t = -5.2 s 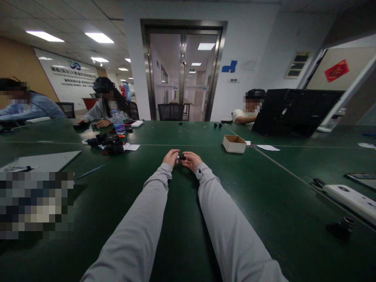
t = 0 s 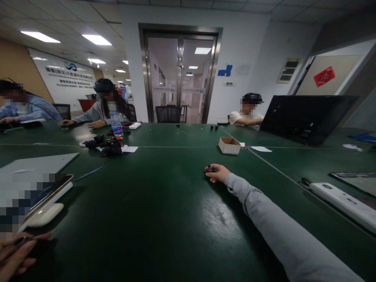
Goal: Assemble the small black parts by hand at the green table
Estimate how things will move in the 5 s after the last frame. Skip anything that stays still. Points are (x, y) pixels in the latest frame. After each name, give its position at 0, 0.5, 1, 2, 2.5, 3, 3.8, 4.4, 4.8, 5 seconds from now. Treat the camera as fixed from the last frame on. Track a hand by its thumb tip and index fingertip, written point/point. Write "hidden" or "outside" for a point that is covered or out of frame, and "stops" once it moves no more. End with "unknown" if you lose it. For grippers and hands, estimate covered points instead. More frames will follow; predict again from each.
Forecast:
small black cylindrical part with silver end: (209, 169) (182, 162) (180, 163) (178, 161) (191, 155) (214, 109) (175, 161) stops
right hand: (204, 175)/(206, 169) (177, 168)/(182, 163) (181, 163)/(182, 160) (176, 159)/(178, 157) (190, 152)/(192, 152) (215, 109)/(214, 108) (173, 162)/(175, 159) (180, 160)/(180, 156) stops

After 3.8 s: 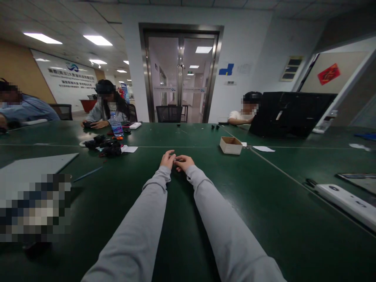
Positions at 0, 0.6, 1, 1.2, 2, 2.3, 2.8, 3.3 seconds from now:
left hand: (174, 156)/(174, 152) (175, 157)/(176, 157) (174, 155)/(174, 160) (174, 154)/(174, 160) (172, 154)/(172, 165) (173, 154)/(172, 164) (175, 154)/(174, 161) (176, 156)/(176, 156)
right hand: (172, 163)/(174, 160) (179, 161)/(180, 156) (180, 161)/(181, 156) (179, 162)/(181, 156) (178, 163)/(180, 156) (179, 162)/(180, 157) (180, 158)/(181, 156) (180, 157)/(182, 156)

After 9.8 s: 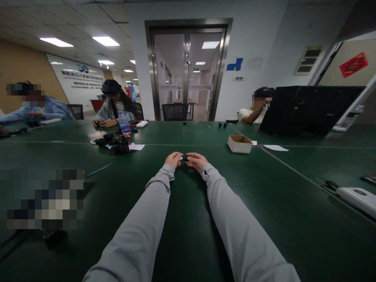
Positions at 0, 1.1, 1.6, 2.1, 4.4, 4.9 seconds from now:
small black cylindrical part with silver end: (51, 235) (51, 235) (51, 235) (51, 235) hidden (156, 172)

